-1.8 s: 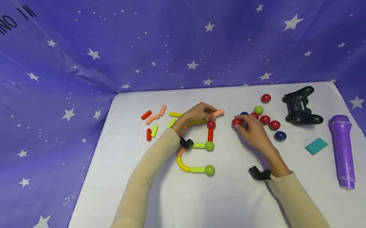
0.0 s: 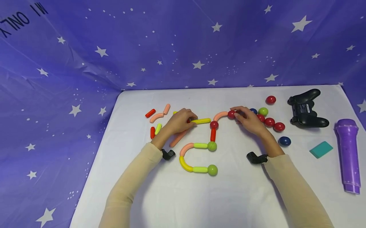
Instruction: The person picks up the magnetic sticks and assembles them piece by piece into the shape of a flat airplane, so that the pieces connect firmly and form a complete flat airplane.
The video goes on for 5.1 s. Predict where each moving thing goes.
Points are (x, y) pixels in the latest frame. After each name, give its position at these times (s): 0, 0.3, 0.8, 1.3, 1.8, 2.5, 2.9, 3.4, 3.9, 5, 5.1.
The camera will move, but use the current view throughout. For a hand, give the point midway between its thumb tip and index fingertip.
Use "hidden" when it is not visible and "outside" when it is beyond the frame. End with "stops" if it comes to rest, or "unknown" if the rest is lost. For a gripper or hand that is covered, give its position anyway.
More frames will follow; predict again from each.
long yellow magnetic stick: (201, 121) (199, 118) (196, 118) (198, 115) (231, 132) (233, 131) (232, 130) (232, 131) (232, 131) (234, 132) (234, 132)
left hand: (196, 122) (195, 120) (191, 120) (194, 119) (231, 136) (233, 134) (233, 134) (231, 133) (208, 146) (200, 149) (200, 149)
right hand: (233, 112) (233, 111) (233, 112) (238, 114) (238, 114) (238, 114) (239, 114) (238, 114) (233, 117) (232, 120) (231, 120)

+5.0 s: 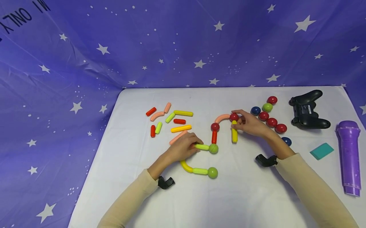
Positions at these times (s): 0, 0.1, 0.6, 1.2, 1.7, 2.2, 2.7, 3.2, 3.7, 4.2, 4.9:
short red magnetic stick: (180, 121) (180, 121) (180, 121) (180, 121) (213, 136) (222, 145) stops
red magnetic ball: (264, 116) (264, 116) (264, 116) (264, 116) (264, 116) (264, 116) (264, 116) (261, 118) (240, 139) (233, 149) (233, 148)
left hand: (201, 148) (200, 148) (199, 148) (180, 121) (212, 137) (223, 148) stops
right hand: (232, 120) (232, 120) (233, 121) (231, 119) (231, 119) (231, 119) (234, 118) (261, 115) (241, 140) (235, 140) (233, 139)

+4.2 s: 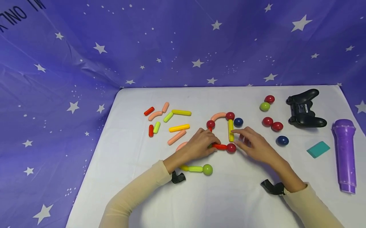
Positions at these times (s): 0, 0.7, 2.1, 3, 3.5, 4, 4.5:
magnetic stick and ball assembly: (209, 146) (209, 146) (207, 145) (207, 136) stops
long yellow magnetic stick: (231, 130) (231, 131) (230, 130) (230, 123) stops
short red magnetic stick: (220, 147) (220, 147) (219, 145) (219, 136) stops
red magnetic ball: (231, 148) (231, 147) (230, 146) (230, 137) stops
left hand: (218, 148) (219, 148) (192, 173) (190, 162) (188, 160) (187, 160) (184, 156)
right hand: (233, 139) (231, 138) (228, 145) (228, 137) stops

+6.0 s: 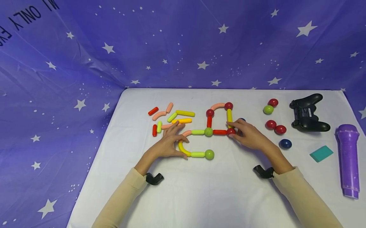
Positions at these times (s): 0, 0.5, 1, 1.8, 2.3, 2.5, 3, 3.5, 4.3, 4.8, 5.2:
short lime green magnetic stick: (172, 117) (172, 117) (172, 117) (168, 115) (206, 167) (208, 168) (210, 166) stops
blue magnetic ball: (242, 120) (242, 120) (242, 120) (242, 120) (242, 120) (242, 120) (245, 123) (247, 125) (214, 176) (211, 177) (210, 177)
right hand: (229, 131) (229, 131) (230, 132) (230, 133) (230, 133) (230, 133) (232, 131) (244, 126) (213, 179) stops

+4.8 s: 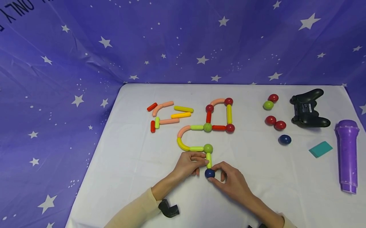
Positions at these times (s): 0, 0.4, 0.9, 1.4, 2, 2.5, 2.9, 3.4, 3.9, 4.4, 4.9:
curved pink magnetic stick: (157, 108) (157, 108) (157, 108) (157, 108) (157, 108) (157, 108) (158, 108) (157, 108) (168, 129) (183, 157) (200, 192)
left hand: (206, 160) (207, 160) (206, 161) (205, 163) (167, 132) (155, 120) (157, 109) (158, 109) (157, 109) (185, 149) (203, 185)
right hand: (210, 177) (210, 177) (209, 177) (209, 175) (231, 127) (227, 128) (225, 129) (226, 126) stops

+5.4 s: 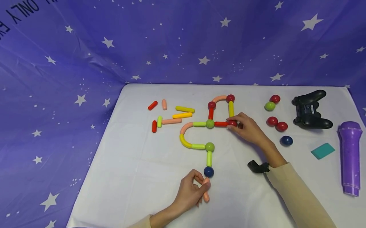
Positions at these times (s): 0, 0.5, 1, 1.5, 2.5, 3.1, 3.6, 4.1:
curved pink magnetic stick: (205, 189) (214, 189) (215, 189) (216, 191) (220, 184) (221, 184) (223, 185) (224, 184)
left hand: (207, 183) (213, 186) (215, 186) (217, 189) (221, 184) (222, 190) (222, 186) (224, 186)

